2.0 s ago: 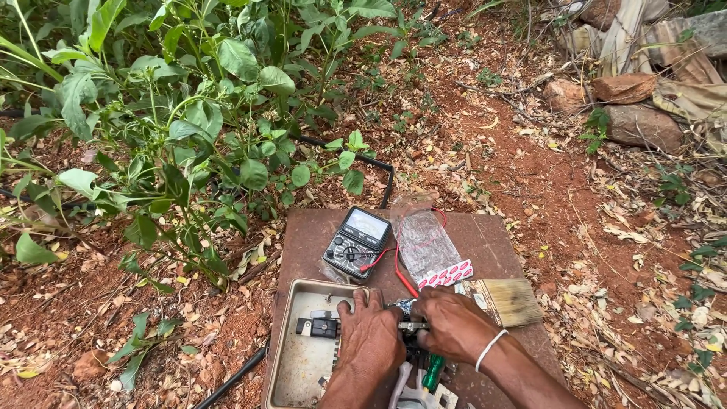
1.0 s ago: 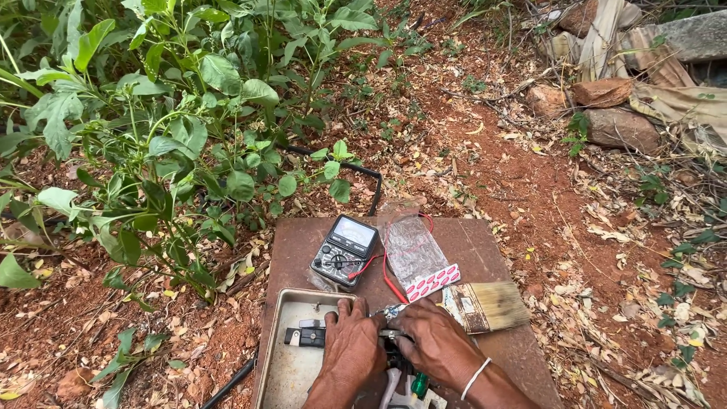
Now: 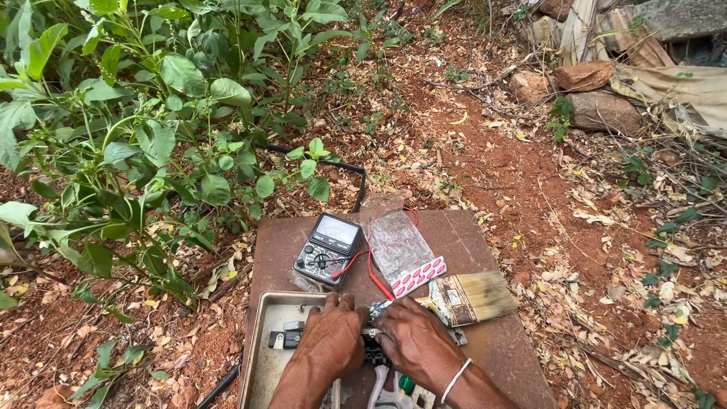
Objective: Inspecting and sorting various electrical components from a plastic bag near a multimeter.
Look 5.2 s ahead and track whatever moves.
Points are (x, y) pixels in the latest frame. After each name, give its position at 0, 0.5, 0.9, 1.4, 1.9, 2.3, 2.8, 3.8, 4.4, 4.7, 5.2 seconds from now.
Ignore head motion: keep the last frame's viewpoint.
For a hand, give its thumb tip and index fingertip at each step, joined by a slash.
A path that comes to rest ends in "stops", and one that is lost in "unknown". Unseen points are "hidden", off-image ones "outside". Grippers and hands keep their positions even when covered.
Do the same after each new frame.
right hand: (383, 342)/(379, 326) (383, 340)/(376, 326) (383, 337)/(378, 326) (381, 338)/(376, 326) (384, 341)/(380, 327) (384, 340)/(382, 327) (398, 335)/(386, 326) (389, 343)/(393, 324) (386, 347)/(397, 324) stops

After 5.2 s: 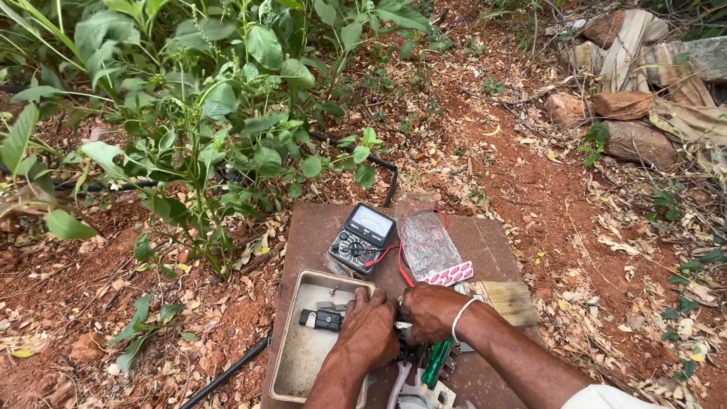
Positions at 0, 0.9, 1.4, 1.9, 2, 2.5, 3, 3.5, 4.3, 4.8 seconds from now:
black contactor block with white label: (403, 331) (406, 330) (408, 329) (408, 330) (408, 329) (417, 326) (427, 326) stops
left hand: (385, 342)/(393, 306) (389, 339)/(389, 305) (393, 342)/(390, 305) (394, 340)/(390, 307) (393, 341)/(391, 305) (401, 350)/(401, 307) (410, 344)/(407, 323) stops
right hand: (414, 340)/(427, 323) (416, 336)/(426, 323) (420, 338)/(423, 321) (421, 335)/(425, 323) (421, 335)/(425, 325) (432, 331)/(425, 311) (440, 333)/(423, 311) stops

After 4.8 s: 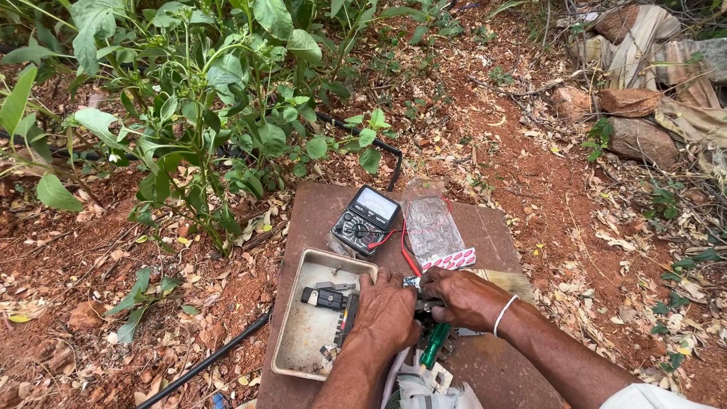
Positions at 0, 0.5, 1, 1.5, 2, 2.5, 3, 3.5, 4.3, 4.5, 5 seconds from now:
black contactor block with white label: (424, 309) (424, 311) (426, 309) (429, 308) (433, 304) (446, 296) stops
left hand: (410, 331)/(407, 305) (409, 330)/(407, 303) (412, 331)/(407, 302) (413, 328)/(408, 302) (420, 324)/(414, 299) (446, 319)/(440, 265) (428, 270)/(431, 264) (427, 276)/(433, 279) (434, 283)/(431, 278) (437, 286)/(433, 280) (427, 269)/(435, 276)
right hand: (440, 316)/(424, 298) (438, 319)/(427, 300) (435, 315)/(425, 298) (438, 315)/(430, 298) (440, 307)/(432, 279) (448, 296)/(443, 288) (452, 287)/(444, 275) (452, 289)/(445, 278) (447, 302)/(452, 265) (447, 302)/(459, 256) (445, 296)/(450, 282)

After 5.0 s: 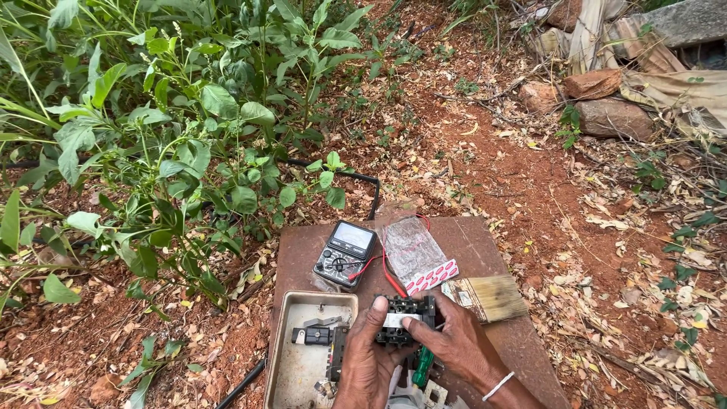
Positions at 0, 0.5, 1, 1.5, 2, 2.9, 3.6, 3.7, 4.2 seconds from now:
black contactor block with white label: (406, 320) (391, 313) (366, 306) (358, 315) (366, 317) (384, 330) stops
left hand: (378, 300)/(395, 303) (359, 293)/(384, 296) (348, 281)/(360, 279) (341, 286)/(356, 287) (324, 278)/(362, 284) (352, 289)/(378, 307) (353, 292)/(385, 305) (355, 292)/(387, 307) (354, 292)/(383, 302)
right hand: (407, 321)/(415, 305) (408, 309)/(407, 309) (412, 301)/(391, 307) (445, 285)/(443, 281) (446, 321)/(435, 316) (449, 355)/(453, 361) (440, 335)/(439, 332) (435, 307)/(432, 305) (400, 328)/(397, 315)

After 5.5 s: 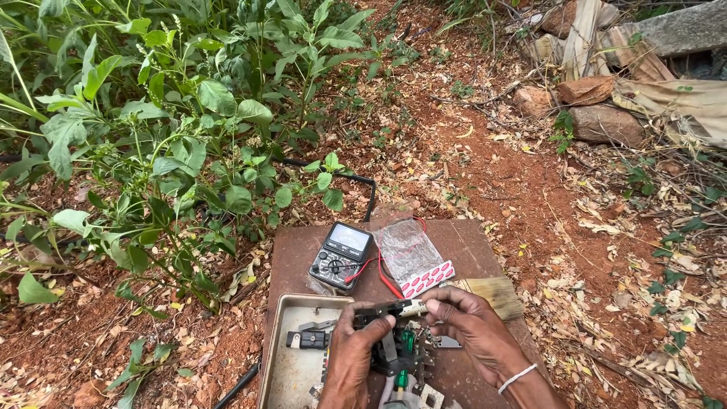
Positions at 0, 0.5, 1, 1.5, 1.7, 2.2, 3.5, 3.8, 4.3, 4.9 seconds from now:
black contactor block with white label: (386, 335) (398, 347) (402, 351) (396, 345) (394, 345) (393, 334) (391, 328) (391, 325) (380, 320) (385, 326)
left hand: (392, 318)/(379, 309) (397, 325)/(404, 313) (403, 334)/(410, 317) (394, 325)/(403, 314) (393, 326)/(404, 314) (389, 317)/(396, 301) (386, 310)/(389, 298) (381, 307)/(389, 297) (367, 295)/(376, 298) (364, 292)/(386, 300)
right hand: (433, 306)/(424, 304) (428, 309)/(422, 308) (423, 312)/(415, 312) (440, 305)/(441, 310) (436, 303)/(436, 289) (438, 299)/(431, 291) (404, 332)/(405, 314) (432, 295)/(424, 291) (438, 323)/(431, 318) (434, 321)/(434, 321)

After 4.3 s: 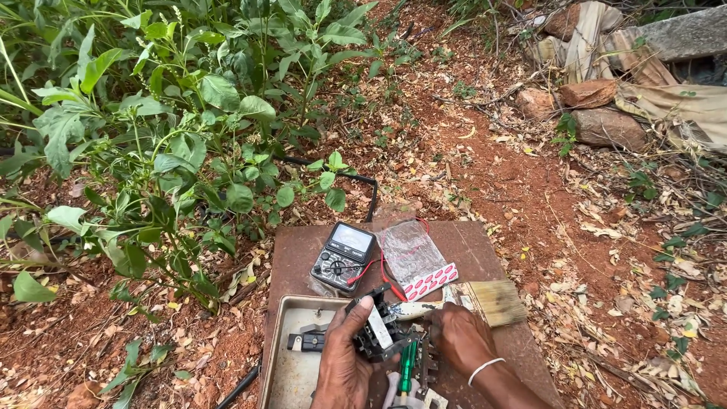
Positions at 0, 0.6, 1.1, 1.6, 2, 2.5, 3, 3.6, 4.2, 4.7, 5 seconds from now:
black contactor block with white label: (378, 325) (383, 332) (377, 330) (380, 332) (378, 334) (380, 334) (364, 319) (366, 322) stops
cream plastic coil bobbin: (435, 401) (435, 401) (435, 401) (435, 401) (435, 401) (435, 401) (435, 401) (431, 378) (427, 359) (425, 361) (443, 310)
left hand: (365, 299)/(374, 303) (362, 296)/(384, 305) (354, 294)/(379, 304) (348, 296)/(379, 306) (354, 296)/(385, 307) (354, 296)/(386, 306) (333, 288)/(369, 298) (334, 289)/(367, 300) stops
right hand: (435, 327)/(428, 322) (431, 325)/(431, 325) (441, 301)/(437, 306) (394, 332)/(387, 312) (383, 343)/(374, 327) (378, 344)/(368, 314) (422, 297)/(416, 296) (430, 401)/(451, 392) (430, 338)/(437, 352) (439, 352)/(435, 357) (463, 316)/(440, 300)

